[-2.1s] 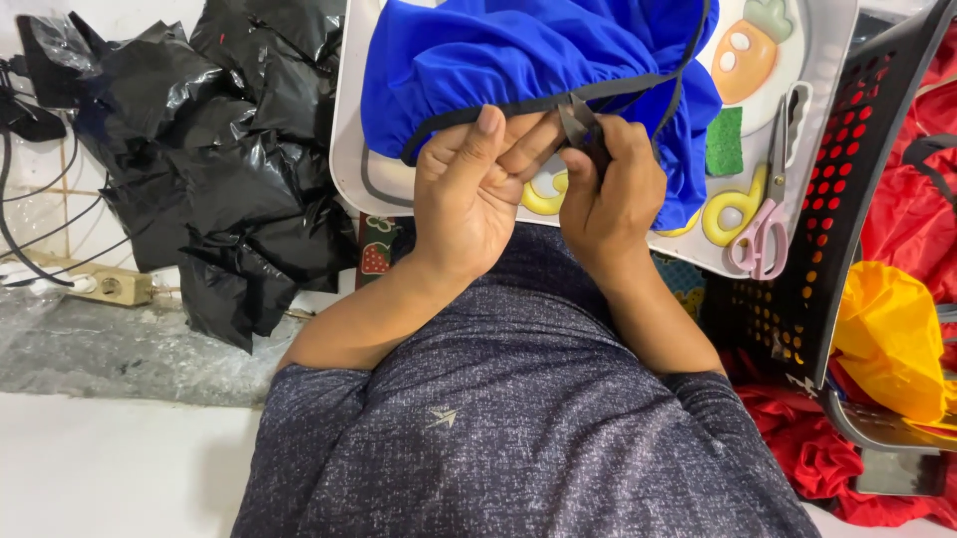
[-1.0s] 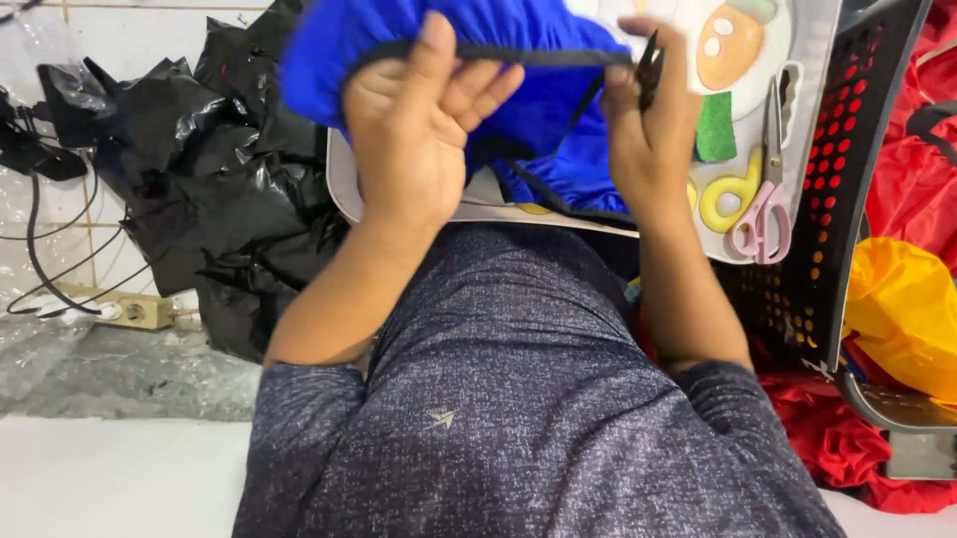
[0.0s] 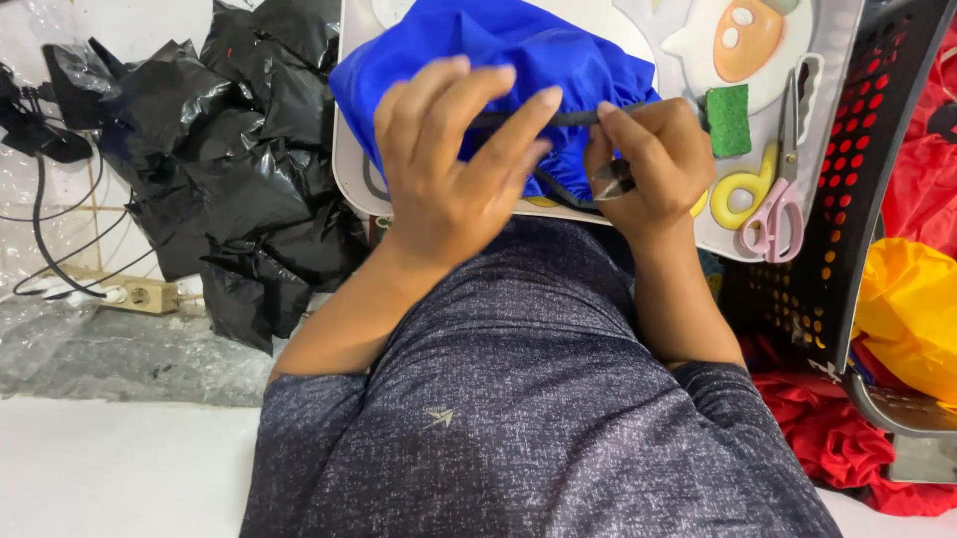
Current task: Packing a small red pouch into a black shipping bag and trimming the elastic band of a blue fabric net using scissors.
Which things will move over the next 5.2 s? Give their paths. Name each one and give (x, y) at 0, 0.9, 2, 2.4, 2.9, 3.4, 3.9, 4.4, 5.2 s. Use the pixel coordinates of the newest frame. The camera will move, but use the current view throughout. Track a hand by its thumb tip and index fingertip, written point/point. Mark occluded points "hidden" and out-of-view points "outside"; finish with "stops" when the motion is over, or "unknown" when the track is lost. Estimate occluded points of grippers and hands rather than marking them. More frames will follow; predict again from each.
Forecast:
blue fabric cover with black elastic edge: (508, 72) (505, 101) (500, 82) (506, 76) (502, 83) (508, 87) (507, 80) (510, 81) (516, 82)
black thread snips: (615, 178) (684, 133) (610, 177) (650, 183) (652, 201) (671, 188) (718, 141) (698, 109) hidden
left hand: (549, 126)/(554, 93) (488, 140)/(486, 165) (470, 117)/(464, 144) (454, 120)/(453, 169) (458, 130)/(448, 174) (473, 123)/(471, 121) (463, 114)/(470, 139) (491, 112)/(513, 124) (489, 130)/(498, 142)
right hand: (602, 114)/(605, 111) (642, 122)/(644, 118) (604, 120)/(622, 131) (648, 121)/(667, 144) (651, 133)/(669, 148) (676, 115)/(681, 131) (660, 84)/(666, 94) (638, 88)/(659, 67) (609, 145)/(608, 117)

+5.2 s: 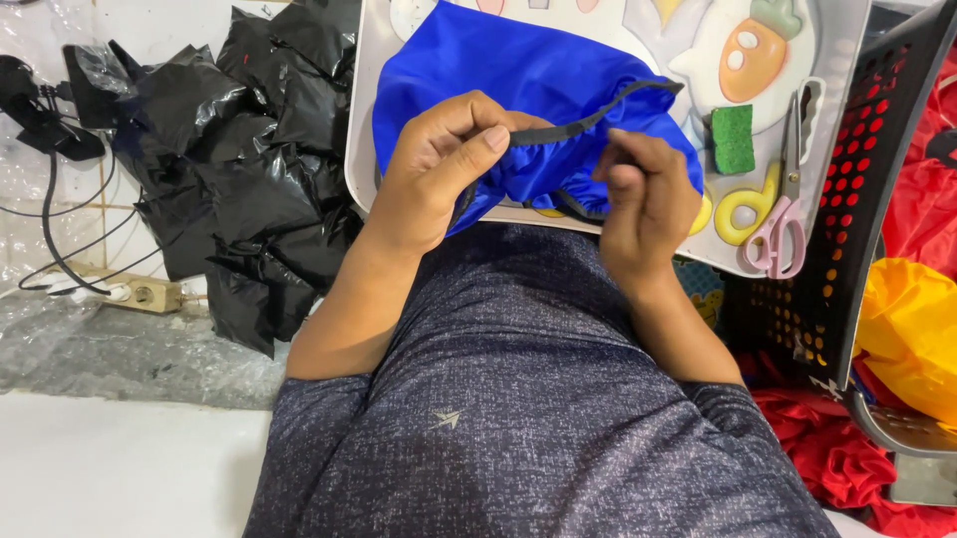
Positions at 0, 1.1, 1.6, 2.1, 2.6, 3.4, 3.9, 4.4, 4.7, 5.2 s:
blue fabric cover with black elastic edge: (531, 97) (535, 103) (535, 94) (530, 94) (517, 98) (510, 100) (518, 97) (516, 99) (520, 95) (517, 87)
black thread snips: hidden (664, 103) (586, 154) (580, 150) (633, 135) (630, 118) (554, 154) (618, 195) (607, 138) (662, 73)
left hand: (503, 141)/(511, 154) (530, 170)/(548, 167) (523, 159)/(549, 141) (521, 157)/(543, 129) (520, 180)/(541, 143) (509, 184)/(518, 156) (510, 175)/(521, 143) (489, 157)/(520, 142) (513, 146)/(538, 150) (512, 183)/(508, 203)
right hand: (617, 162)/(617, 135) (613, 105)/(620, 107) (580, 173)/(595, 129) (576, 167)/(587, 130) (586, 136)/(600, 127) (596, 124)/(601, 108) (559, 168)/(573, 131) (609, 196)/(604, 185) (561, 142)/(578, 165) (602, 64)/(622, 106)

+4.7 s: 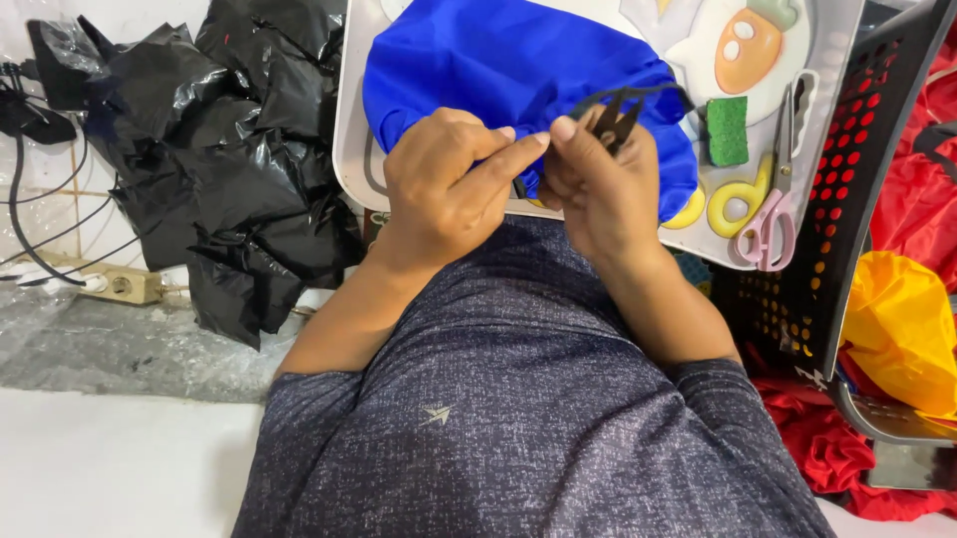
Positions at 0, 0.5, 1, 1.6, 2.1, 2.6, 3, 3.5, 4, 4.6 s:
blue fabric cover with black elastic edge: (523, 78) (521, 68) (539, 68) (529, 30) (534, 35) (530, 39) (524, 45) (522, 45) (525, 47) (537, 41)
black thread snips: (613, 126) (675, 56) (742, 13) (643, 120) (611, 128) (606, 127) (596, 136) (593, 129) (651, 117) (683, 86)
left hand: (515, 132)/(542, 136) (513, 171)/(507, 192) outside (493, 54)/(508, 50) (510, 86)/(529, 47) (518, 106)/(518, 59) (534, 109)/(521, 56) (532, 115)/(524, 59) (543, 120)/(538, 123) (451, 60)/(543, 59)
right hand: (565, 128)/(581, 154) (612, 46)/(631, 91) outside/(661, 50) (633, 129)/(611, 98) (587, 140)/(636, 108) (588, 138)/(623, 118) (571, 148)/(608, 113) (574, 143)/(604, 116) (614, 110)/(603, 138) (650, 92)/(627, 119)

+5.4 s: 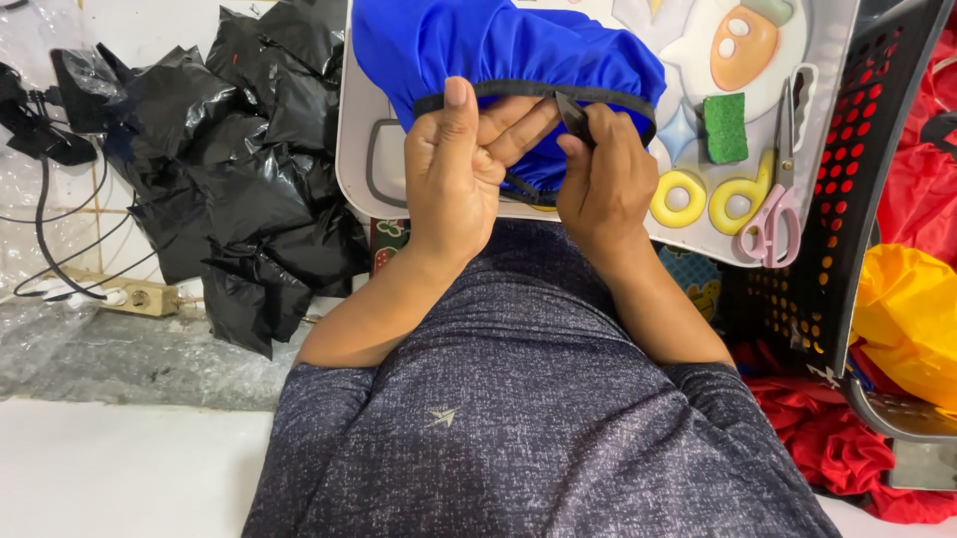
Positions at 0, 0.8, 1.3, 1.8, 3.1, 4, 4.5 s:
blue fabric cover with black elastic edge: (508, 57) (541, 69) (506, 41) (494, 53) (533, 105) (545, 111) (530, 125)
black thread snips: (574, 120) (738, 70) (631, 97) (564, 117) (757, 78) (770, 21) (655, 40)
left hand: (451, 97)/(532, 100) (401, 69)/(434, 106) (412, 82)/(471, 62) (438, 108)/(499, 104) (483, 107)/(454, 104) (508, 146)/(512, 138) (503, 129)/(511, 135)
right hand: (566, 129)/(584, 107) (676, 59)/(697, 50) (662, 92)/(595, 102) (550, 129)/(573, 104) (718, 64)/(711, 72) (728, 19)/(729, 37) (615, 33)/outside

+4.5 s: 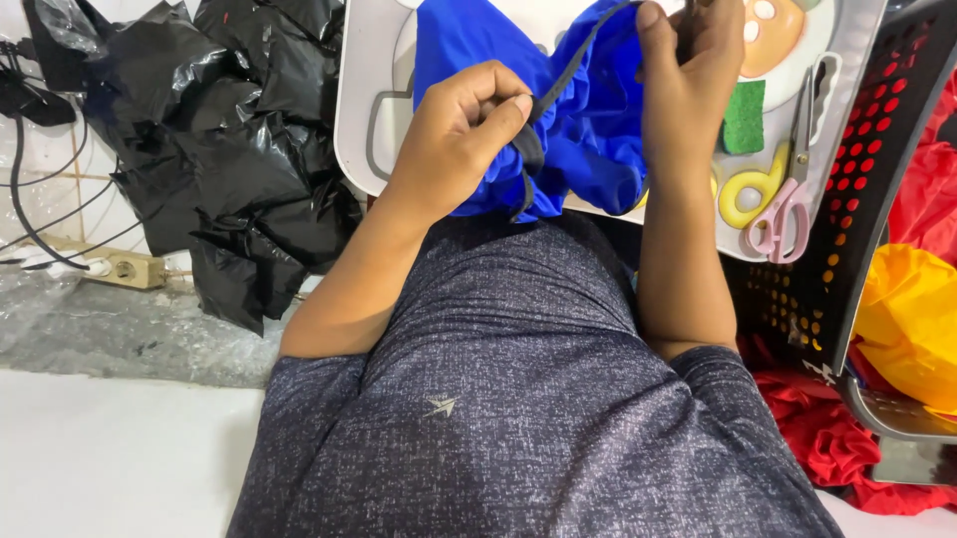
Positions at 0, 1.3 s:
blue fabric cover with black elastic edge: (553, 108) (568, 68)
black thread snips: (692, 22) (577, 133)
left hand: (526, 110)/(534, 117) (541, 126)/(545, 119)
right hand: (649, 13)/outside (569, 149)/(586, 116)

